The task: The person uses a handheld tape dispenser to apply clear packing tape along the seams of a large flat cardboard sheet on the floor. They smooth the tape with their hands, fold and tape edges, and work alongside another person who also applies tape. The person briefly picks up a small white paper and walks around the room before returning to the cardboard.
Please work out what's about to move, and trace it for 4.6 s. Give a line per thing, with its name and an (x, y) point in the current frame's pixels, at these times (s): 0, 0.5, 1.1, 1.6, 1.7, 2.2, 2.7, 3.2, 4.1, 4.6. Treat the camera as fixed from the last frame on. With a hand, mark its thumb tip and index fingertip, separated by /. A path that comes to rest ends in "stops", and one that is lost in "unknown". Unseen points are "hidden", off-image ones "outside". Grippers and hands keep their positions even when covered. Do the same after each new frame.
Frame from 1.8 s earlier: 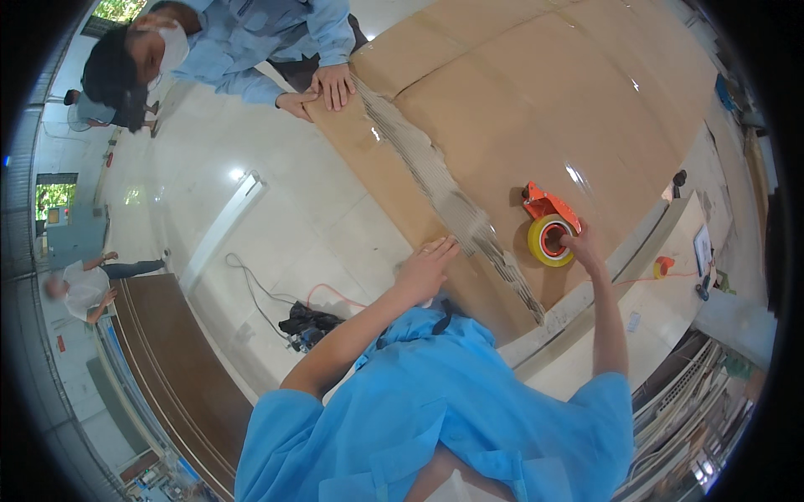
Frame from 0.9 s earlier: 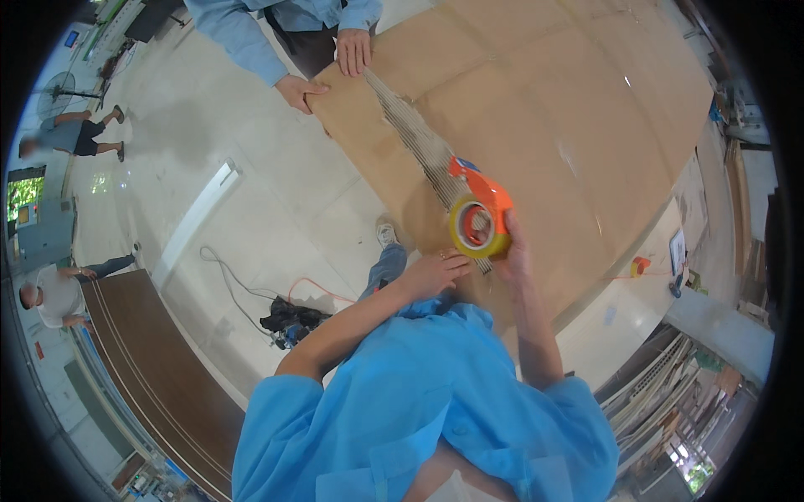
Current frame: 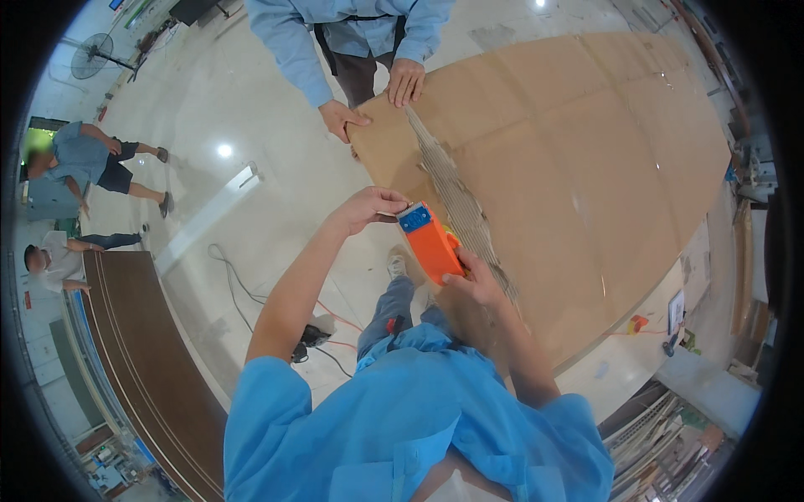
orange tape dispenser with yellow tape roll: (433, 245) (451, 222) (446, 207) (504, 348) (516, 372) (520, 382) (524, 405) (530, 410) (524, 414) (505, 383)
left hand: (405, 200)/(408, 206) (368, 85)/(366, 85) (379, 175)/(361, 165) (482, 344)/(473, 329) (479, 341)/(472, 328) (445, 319)/(461, 309) (460, 308)/(456, 301) (449, 322)/(432, 322) (455, 306)/(453, 298) (452, 309)/(452, 301)
right hand: (443, 277)/(445, 261) (446, 243)/(454, 242) (444, 226)/(454, 220) (502, 367)/(503, 348) (513, 391)/(512, 372) (521, 403)/(518, 385) (524, 426)/(525, 412) (528, 434)/(532, 421) (523, 438)/(527, 424) (506, 401)/(505, 388)

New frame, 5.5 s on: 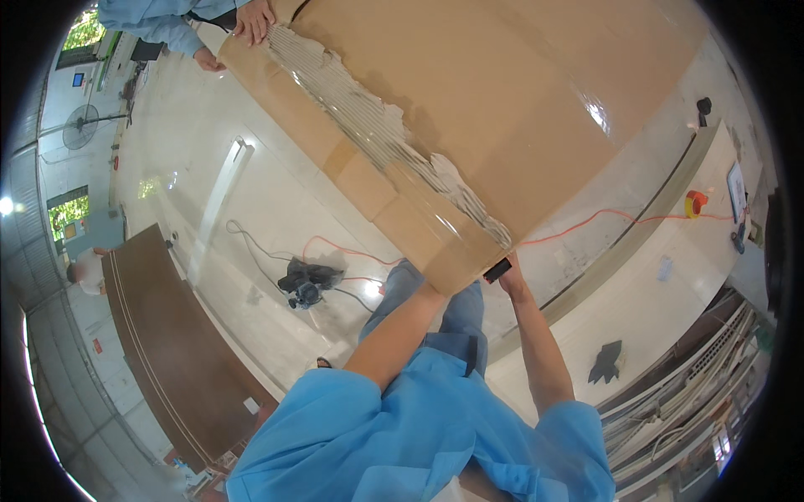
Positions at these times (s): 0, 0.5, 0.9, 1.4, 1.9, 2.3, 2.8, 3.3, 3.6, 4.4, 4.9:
orange tape dispenser with yellow tape roll: (498, 269) (407, 153) (331, 75) (266, 20) (239, 6) (259, 19) (394, 132) (546, 301) (535, 289) (451, 271) (359, 235)
left hand: (475, 256)/(477, 246) (428, 179)/(436, 174) (332, 101)/(338, 97) (257, 22)/(262, 18) (228, 8)/outside (249, 29)/(245, 1) (327, 50)/(306, 35) (454, 158)/(412, 116) (512, 246)/(496, 200) (406, 232)/(428, 233) (341, 247)/(364, 240)
right hand: (490, 248)/(490, 230) (554, 250)/(551, 246) (580, 282)/(578, 283) (641, 236)/(648, 240) outside (240, 20)/(262, 18) (398, 159)/(413, 143) (552, 338)/(560, 322) (538, 319)/(542, 306) (466, 319)/(485, 282) (357, 255)/(384, 219)

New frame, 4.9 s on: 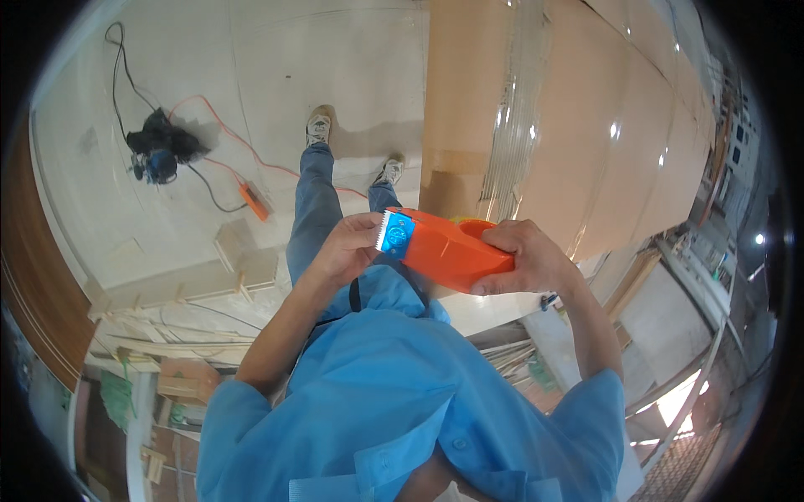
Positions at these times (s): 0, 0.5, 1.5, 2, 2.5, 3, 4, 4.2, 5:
orange tape dispenser with yellow tape roll: (446, 250) (469, 256) (556, 230) (571, 225) (570, 229) (580, 210) outside outside (620, 60)
left hand: (368, 215)/(397, 221) (391, 223)/(401, 226) (409, 178)/(399, 155) (510, 238)/(538, 211) (549, 237)/(561, 219) (540, 158)/(543, 166) (375, 26)/(380, 26) (416, 37)/(421, 41) (556, 77)/(577, 47)
right hand: (475, 294)/(482, 258) (502, 298)/(509, 263) (571, 257)/(579, 239) (571, 250)/(583, 245) (525, 211)/(533, 209) (584, 235)/(593, 237) outside/(537, 4) (554, 7)/(568, 12) (628, 80)/(640, 85)

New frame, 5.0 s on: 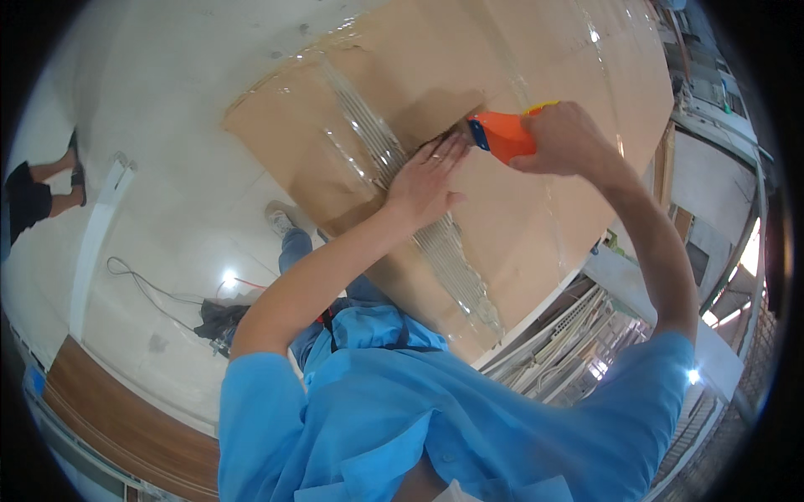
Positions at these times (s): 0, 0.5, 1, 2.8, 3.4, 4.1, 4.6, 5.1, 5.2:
orange tape dispenser with yellow tape roll: (509, 134) (502, 174) (291, 215) (310, 47) (379, 330) (453, 411) (490, 380) (559, 322) (567, 311)
left hand: (462, 197)/(465, 145) (467, 181)/(468, 170) (284, 181)/(297, 183) (319, 138)/(313, 98) (306, 104)/(289, 64) (446, 272)/(455, 243) (531, 271)/(544, 246) (569, 211)/(585, 194) (577, 199)/(594, 183)
right hand: (524, 160)/(541, 144) (510, 183)/(527, 166) (311, 243)/(334, 192) (278, 141)/(294, 115) (370, 345)/(391, 343) (458, 421)/(446, 414) (501, 383)/(489, 379) (566, 326)/(556, 323) (574, 313)/(565, 310)

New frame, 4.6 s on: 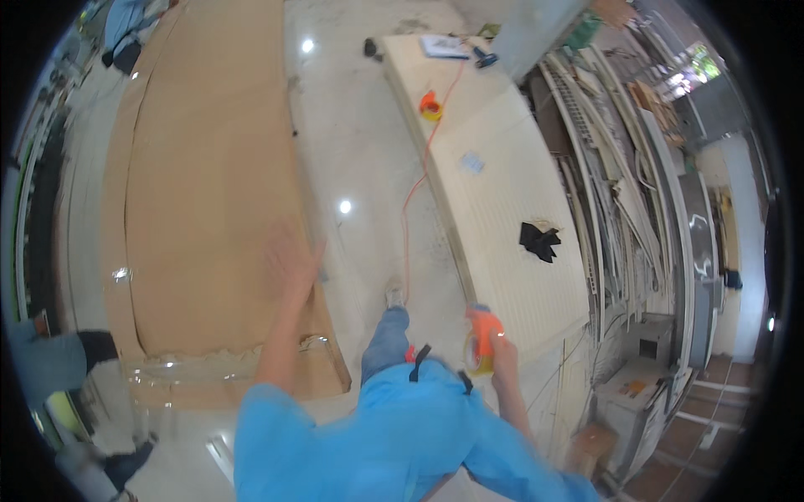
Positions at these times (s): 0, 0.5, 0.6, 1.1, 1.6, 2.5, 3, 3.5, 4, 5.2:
orange tape dispenser with yellow tape roll: (481, 339) (470, 182) (466, 159) (385, 34) outside outside stops
large flat cardboard wrapping: (207, 201) (207, 201) (207, 201) (207, 201) (207, 201) (207, 201) outside outside outside outside
left hand: (312, 244)/(278, 226) (289, 158)/(267, 139) (284, 140)/(262, 122) (285, 97)/(257, 91) (279, 29)/(258, 24) outside outside outside stops
right hand: (494, 328)/(483, 336) (479, 170)/(471, 184) (472, 145)/(465, 159) (386, 27)/(389, 38) outside outside outside outside outside outside

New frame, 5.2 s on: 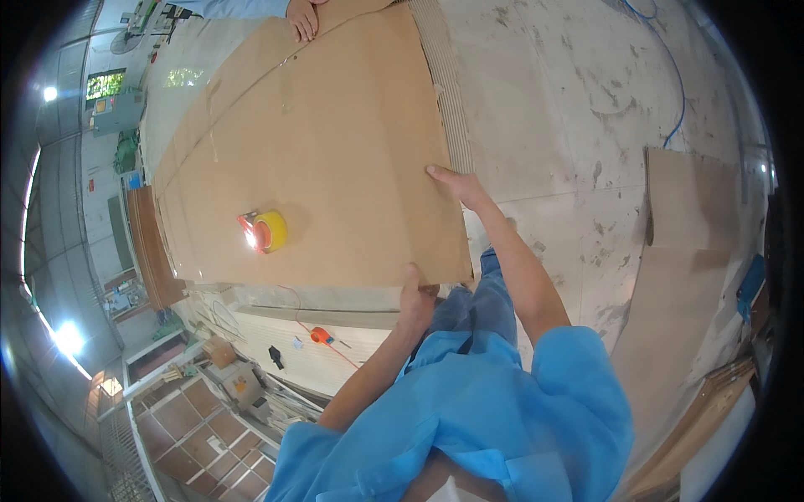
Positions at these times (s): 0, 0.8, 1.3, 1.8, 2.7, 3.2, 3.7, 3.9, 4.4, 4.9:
large flat cardboard wrapping: (320, 169) (295, 172) (288, 158) (297, 157) (297, 173) (313, 183) (346, 180) (328, 182) (300, 167) (310, 175)
left hand: (413, 266)/(423, 260) (421, 266)/(439, 282) (433, 272)/(413, 258) (415, 260)/(408, 258) (428, 286)/(424, 281) (430, 282)/(430, 280) (421, 274)/(424, 277) (419, 276)/(426, 281) (419, 261)/(394, 248) (440, 249)/(429, 219)
right hand: (430, 168)/(430, 173) (401, 177)/(407, 148) (381, 170)/(393, 142) (394, 169)/(405, 163) (417, 265)/(426, 248) (432, 256)/(437, 248) (415, 170)/(430, 157) (390, 170)/(388, 136) (378, 191)/(370, 158) (303, 231)/(296, 213)

